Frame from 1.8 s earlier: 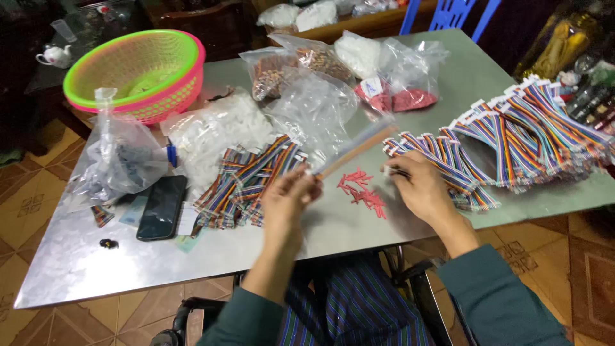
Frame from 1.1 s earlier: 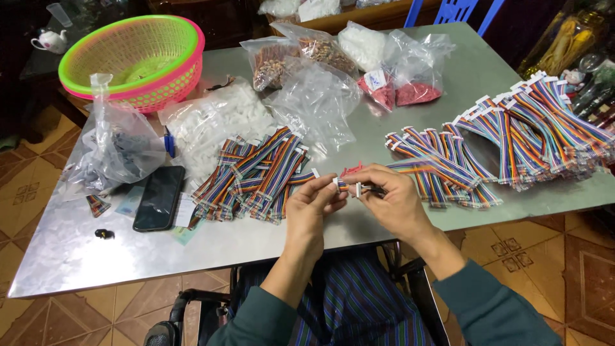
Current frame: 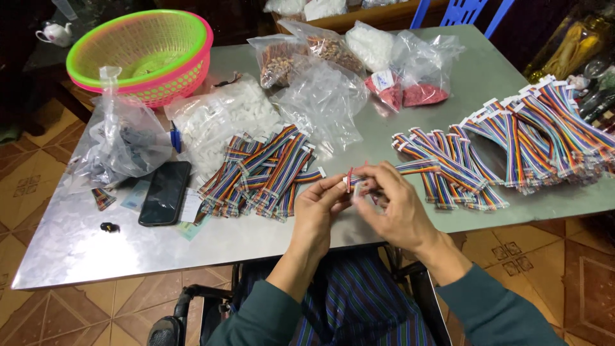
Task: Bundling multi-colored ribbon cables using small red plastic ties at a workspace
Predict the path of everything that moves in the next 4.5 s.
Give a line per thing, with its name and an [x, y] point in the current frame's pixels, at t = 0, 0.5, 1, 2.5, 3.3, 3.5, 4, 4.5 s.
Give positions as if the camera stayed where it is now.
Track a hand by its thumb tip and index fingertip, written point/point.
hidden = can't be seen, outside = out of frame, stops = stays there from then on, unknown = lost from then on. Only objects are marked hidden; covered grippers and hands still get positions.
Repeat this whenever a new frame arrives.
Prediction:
white connector tool with black wires: [362, 192] [358, 192] [356, 187] [407, 161] [383, 169] [388, 169] [377, 185] [365, 190]
rainbow ribbon cable: hidden hidden hidden hidden hidden [309, 107] [361, 158] [386, 168]
left hand: [346, 184]/[345, 176] [353, 189]/[352, 181] [349, 185]/[347, 177] [319, 166]/[315, 152] [280, 103]/[293, 95] [279, 101]/[289, 87] [324, 175]/[323, 164] [338, 182]/[339, 171]
right hand: [353, 199]/[351, 176] [358, 190]/[368, 202] [358, 188]/[368, 198] [400, 171]/[405, 166] [386, 175]/[384, 166] [392, 173]/[382, 158] [362, 184]/[351, 171] [361, 191]/[348, 168]

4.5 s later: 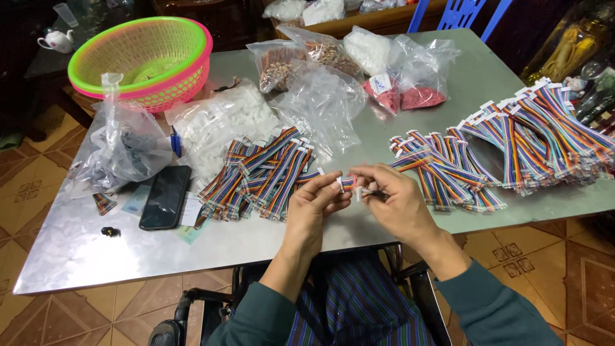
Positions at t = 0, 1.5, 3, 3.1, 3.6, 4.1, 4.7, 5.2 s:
white connector tool with black wires: [365, 193] [355, 189] [379, 170] [380, 171] [383, 184] [370, 186] [347, 202] [352, 193]
rainbow ribbon cable: hidden hidden hidden hidden [360, 162] [388, 173] [378, 183] [383, 185]
left hand: [338, 186]/[339, 175] [348, 187]/[347, 181] [272, 122]/[287, 120] [259, 109]/[276, 103] [321, 167]/[318, 160] [340, 186]/[341, 178] [343, 185]/[345, 178] [348, 191]/[348, 183]
right hand: [361, 194]/[348, 171] [358, 190]/[366, 199] [382, 176]/[381, 168] [386, 175]/[385, 166] [361, 187]/[356, 178] [366, 188]/[354, 167] [350, 195]/[334, 177] [355, 192]/[366, 202]

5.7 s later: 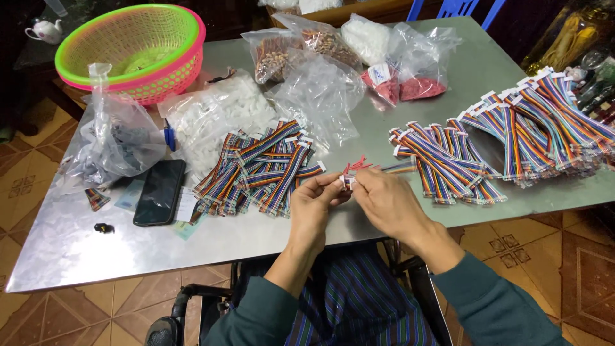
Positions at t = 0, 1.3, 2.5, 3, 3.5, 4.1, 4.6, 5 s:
white connector tool with black wires: [351, 183] [380, 167] [351, 187] [346, 188] [348, 179] [347, 178] [364, 164] [375, 155]
rainbow ribbon cable: hidden hidden [382, 166] [373, 171] [380, 179] [377, 168] [423, 156] hidden
left hand: [342, 181]/[341, 174] [292, 138]/[303, 125] [335, 175]/[336, 166] [336, 175]/[337, 169] [343, 180]/[343, 172] [341, 178]/[340, 171] [311, 145]/[299, 135] [308, 146]/[305, 133]
right hand: [356, 184]/[363, 193] [384, 173]/[382, 165] [350, 181]/[338, 165] [338, 195]/[332, 165] [350, 182]/[360, 194] [347, 185]/[355, 193] [406, 154]/[418, 135] [374, 162]/[369, 151]

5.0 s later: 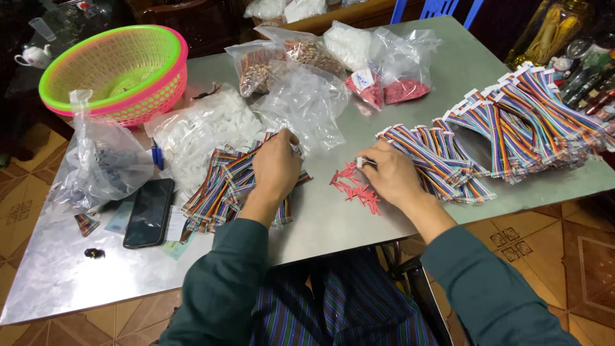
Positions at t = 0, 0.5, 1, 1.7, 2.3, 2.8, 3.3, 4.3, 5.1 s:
white connector tool with black wires: [364, 162] [369, 160] [380, 179] [347, 200] [348, 191] [341, 190] [340, 188] [364, 172] [377, 176]
rainbow ribbon cable: hidden [273, 109] [349, 171] [375, 176] [377, 177] [372, 180] [368, 177] hidden hidden
rainbow ribbon cable: hidden [280, 181] [280, 181] [280, 181] [280, 181] [280, 181] [280, 181] hidden [333, 150]
left hand: [296, 158]/[293, 145] [281, 116]/[283, 107] [312, 177]/[306, 170] [328, 188]/[329, 180] [334, 187]/[334, 180] [340, 192]/[339, 184] [336, 188]/[335, 180] [290, 153]/[301, 149] [302, 174]/[299, 163]
right hand: [364, 169]/[358, 159] [372, 164]/[365, 155] [366, 183]/[357, 168] [348, 195]/[330, 179] [345, 194]/[340, 185] [343, 194]/[354, 204] [340, 192]/[350, 200] [367, 183]/[362, 171] [370, 179]/[350, 170]

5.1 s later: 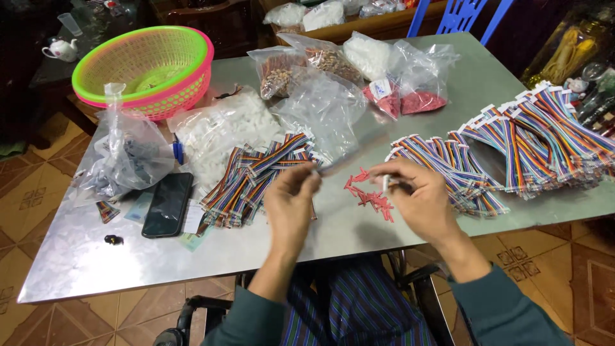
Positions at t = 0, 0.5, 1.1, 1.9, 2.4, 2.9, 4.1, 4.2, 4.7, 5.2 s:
white connector tool with black wires: [391, 183] [368, 198] [348, 207] [350, 195] [355, 196] [407, 163] [377, 192] [379, 187] [359, 204] [353, 195]
rainbow ribbon cable: [348, 156] [389, 179] [374, 189] [377, 182] [376, 182] hidden hidden hidden hidden hidden
rainbow ribbon cable: [277, 156] [277, 156] [277, 156] [277, 156] [277, 156] [273, 156] [371, 182] [384, 184] [390, 183] [381, 183]
left hand: [317, 177]/[315, 166] [342, 194]/[344, 184] [341, 194]/[344, 188] [348, 196]/[348, 189] [338, 194]/[339, 187] [308, 173]/[312, 161] [328, 177]/[330, 169] [340, 189]/[341, 182] stops
right hand: [384, 186]/[365, 176] [365, 195]/[352, 175] [348, 204]/[335, 184] [353, 198]/[361, 208] [344, 199]/[354, 200] [404, 174]/[406, 155] [349, 193]/[348, 184] [355, 191]/[352, 183] [358, 200]/[346, 187] [345, 209]/[342, 183]

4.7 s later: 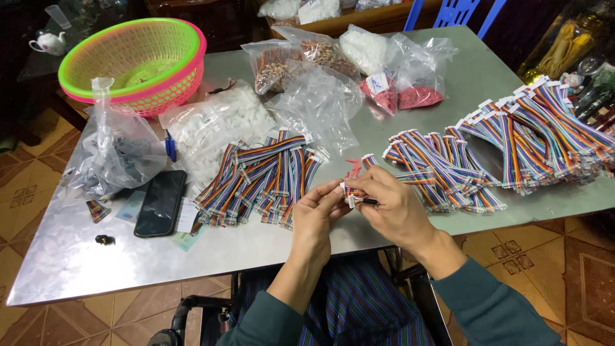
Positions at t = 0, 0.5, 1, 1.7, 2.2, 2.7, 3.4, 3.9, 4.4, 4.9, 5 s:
white connector tool with black wires: [357, 201] [352, 192] [350, 189] [361, 182] [401, 166] [373, 173] [375, 172] [386, 166] [385, 179] [373, 191] [368, 194]
rainbow ribbon cable: hidden hidden hidden hidden hidden hidden hidden [314, 168] [365, 165] [385, 169] [385, 172]
left hand: [341, 190]/[340, 182] [336, 188]/[336, 181] [348, 191]/[347, 184] [334, 188]/[334, 181] [300, 149]/[300, 135] [304, 162]/[304, 143] [283, 142]/[297, 132] [275, 143]/[285, 129] [323, 180]/[323, 170] [340, 189]/[340, 179] [340, 191]/[339, 180]
right hand: [356, 197]/[345, 184] [343, 206]/[341, 180] [349, 193]/[360, 204] [352, 198]/[353, 175] [396, 175]/[402, 166] [370, 180]/[367, 170] [381, 179]/[370, 166] [388, 172]/[376, 160] [362, 181]/[357, 168] [363, 190]/[355, 168] [364, 194]/[350, 173]

